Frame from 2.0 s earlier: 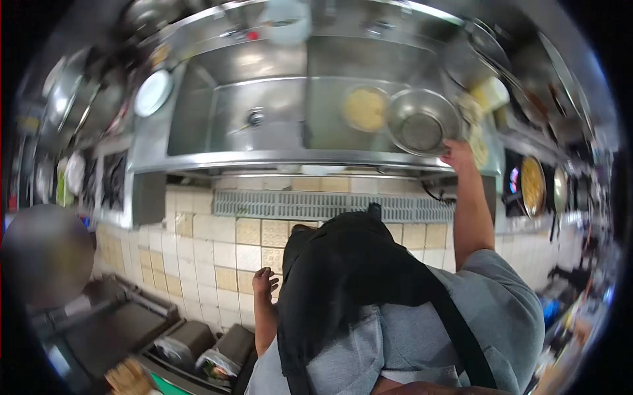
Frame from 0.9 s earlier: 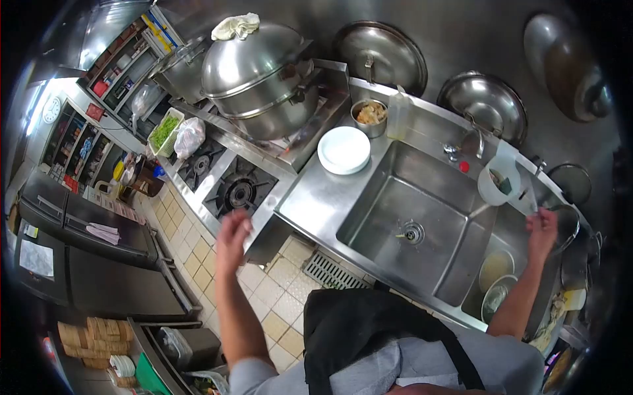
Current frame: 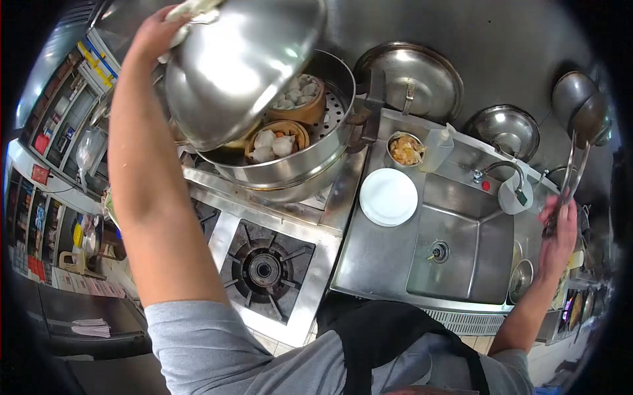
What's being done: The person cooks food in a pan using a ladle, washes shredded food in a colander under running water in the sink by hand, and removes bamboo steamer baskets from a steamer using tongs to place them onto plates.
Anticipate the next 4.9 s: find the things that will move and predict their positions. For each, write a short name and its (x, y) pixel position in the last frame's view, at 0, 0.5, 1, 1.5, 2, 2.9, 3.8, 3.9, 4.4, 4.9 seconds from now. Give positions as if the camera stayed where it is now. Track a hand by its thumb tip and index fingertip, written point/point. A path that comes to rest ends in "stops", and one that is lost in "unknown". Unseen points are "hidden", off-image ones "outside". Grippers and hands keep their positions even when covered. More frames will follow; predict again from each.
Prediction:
metal tongs: (569, 180) (346, 74) (317, 106) (298, 101) (449, 126) (464, 218) (495, 283) (494, 289) stops
domed steel steamer lid: (242, 67) (181, 80) (172, 85) (179, 89) (193, 80) (265, 106) (283, 94) stops
white cloth: (192, 14) (117, 49) (110, 55) (116, 60) (136, 37) (265, 31) (254, 34) stops
bamboo basket of three dumplings: (277, 143) (277, 143) (276, 145) (276, 133) (410, 161) (389, 193) (388, 189) stops
left hand: (189, 15)/(183, 8) (115, 52)/(118, 46) (109, 59)/(113, 54) (116, 52)/(118, 48) (135, 36)/(136, 33) (239, 23)/(231, 13) (391, 219)/(378, 209) (387, 218)/(377, 209) (378, 214)/(369, 213) (383, 211)/(371, 208)
right hand: (564, 204)/(561, 185) (373, 77)/(383, 70) (334, 93)/(345, 89) (315, 93)/(323, 89) (471, 124)/(475, 118) (470, 226)/(473, 227) (502, 287)/(507, 285) (502, 288)/(506, 286) (506, 288)/(510, 284) (499, 316)/(507, 312)

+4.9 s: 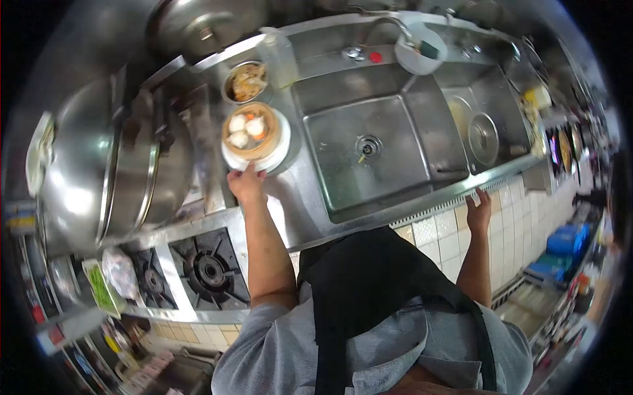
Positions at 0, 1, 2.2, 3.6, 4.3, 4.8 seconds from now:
bamboo basket of three dumplings: (250, 130) (482, 171) (557, 239) (588, 199) (593, 198) (595, 200)
white plate: (253, 141) (483, 180) (556, 239) (587, 199) (593, 198) (595, 199)
left hand: (251, 162)/(242, 166) (485, 190)/(481, 176) (568, 228)/(568, 225) (595, 196)/(595, 193) (600, 196)/(600, 193) (603, 195)/(602, 194)
right hand: (469, 198)/(477, 190) (516, 268)/(512, 263) (563, 275)/(560, 273) (584, 227)/(581, 230) (584, 229)/(582, 231) unknown

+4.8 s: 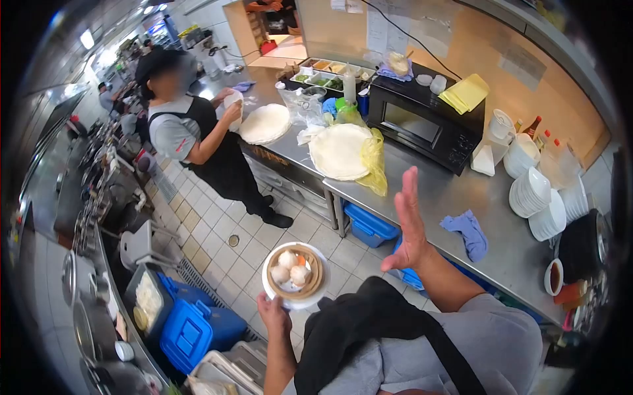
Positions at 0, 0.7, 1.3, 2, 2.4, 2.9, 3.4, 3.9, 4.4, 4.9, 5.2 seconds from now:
bamboo basket of three dumplings: (295, 272) (270, 154) (266, 105) (267, 93) (265, 76) stops
white plate: (296, 276) (274, 158) (266, 107) (265, 95) (264, 77) stops
left hand: (280, 295)/(270, 291) (257, 154)/(253, 150) (256, 102)/(250, 104) (255, 86)/(254, 91) (247, 63)/(255, 68) (278, 97)/(274, 111) (273, 237)/(270, 247) (245, 274)/(247, 283) (240, 297)/(241, 303) (244, 289)/(244, 291) (244, 274)/(246, 276)
right hand: (382, 266)/(396, 193) (350, 152)/(362, 127) (397, 182)/(412, 177) (365, 189)/(383, 187) (369, 179)/(386, 174) (387, 194)/(384, 205) (355, 278)/(356, 284) (339, 314)/(343, 315) (261, 173)/(270, 141) (348, 291)/(349, 294) (365, 280)/(366, 285)

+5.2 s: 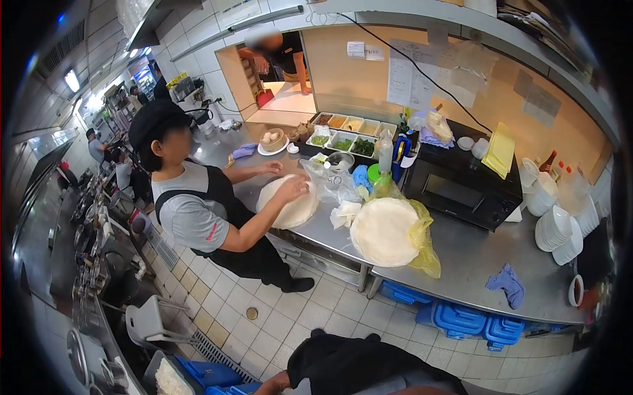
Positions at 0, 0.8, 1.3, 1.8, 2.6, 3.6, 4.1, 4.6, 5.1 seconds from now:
left hand: (298, 372)/(297, 372) (289, 328)/(291, 326) (277, 323)/(281, 321) (297, 306)/(307, 312) (387, 306)/(383, 289) (429, 324)/(429, 324) (512, 346)/(509, 343) (551, 364)/(549, 362) unknown
right hand: (417, 348)/(417, 352) (387, 331)/(388, 336) (377, 380)/(376, 385) outside (464, 348)/(459, 350) outside outside unknown

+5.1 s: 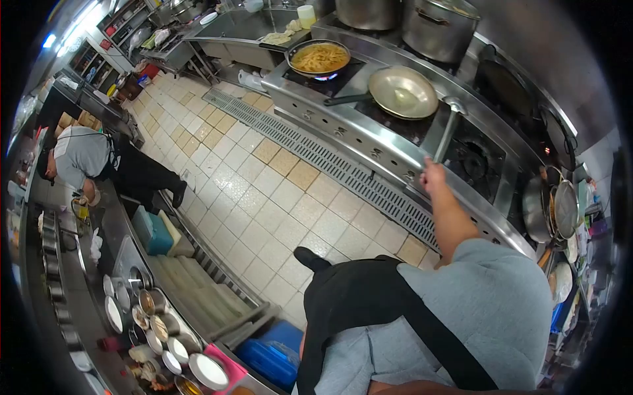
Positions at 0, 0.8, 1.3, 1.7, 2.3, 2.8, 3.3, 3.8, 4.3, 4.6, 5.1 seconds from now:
long steel ladle: (446, 136) (310, 65) (301, 70) (308, 68) (295, 64) (287, 66) (303, 61) (292, 64) (290, 60) (296, 68) (293, 67)
left hand: (309, 323)/(319, 323) (155, 153)/(161, 139) (151, 126)/(160, 122) (179, 204)/(180, 202) (192, 191)/(195, 189) (191, 126)/(193, 129) (198, 138)/(202, 138) (205, 115)/(207, 118) (214, 118)/(217, 120) (212, 121)/(214, 124) (209, 128)/(211, 130)
right hand: (427, 156)/(427, 166) (313, 96)/(320, 87) (282, 95)/(298, 86) (280, 89)/(299, 82) (270, 78)/(286, 77) (254, 77)/(272, 77) (270, 72)/(288, 71) (267, 69)/(274, 70) (252, 72)/(272, 72) (263, 81)/(281, 79) (263, 70)/(275, 73)

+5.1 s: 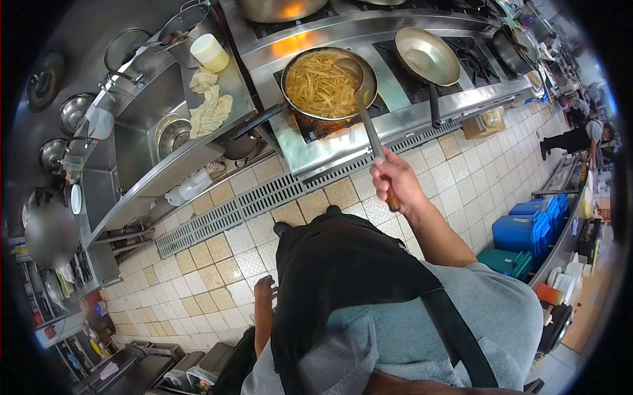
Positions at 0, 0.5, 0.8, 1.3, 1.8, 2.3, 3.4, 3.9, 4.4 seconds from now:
steel colander: (174, 136) (174, 136) (174, 136) (174, 136) (174, 136) (174, 136) (170, 143) (158, 116) (175, 123)
steel bowl of shredded food: hidden hidden hidden hidden (165, 130) (165, 130) (165, 130) (179, 137) (152, 131)
long steel ladle: (367, 120) (386, 117) (369, 130) (361, 115) stops
left hand: (271, 278)/(271, 275) (271, 273)/(270, 269) (273, 271)/(272, 269) (272, 276)/(273, 275) (261, 280)/(265, 279) (205, 276)/(208, 276) (133, 109)/(140, 107) (168, 149)/(171, 151) (145, 146)/(149, 146)
right hand: (380, 161)/(377, 148) (406, 176)/(406, 151) (400, 191)/(400, 163) (387, 172)/(387, 147) (372, 175)/(375, 142) (246, 155)/(249, 128) (182, 126)/(187, 122) (168, 114)/(170, 109) (185, 119)/(191, 117)

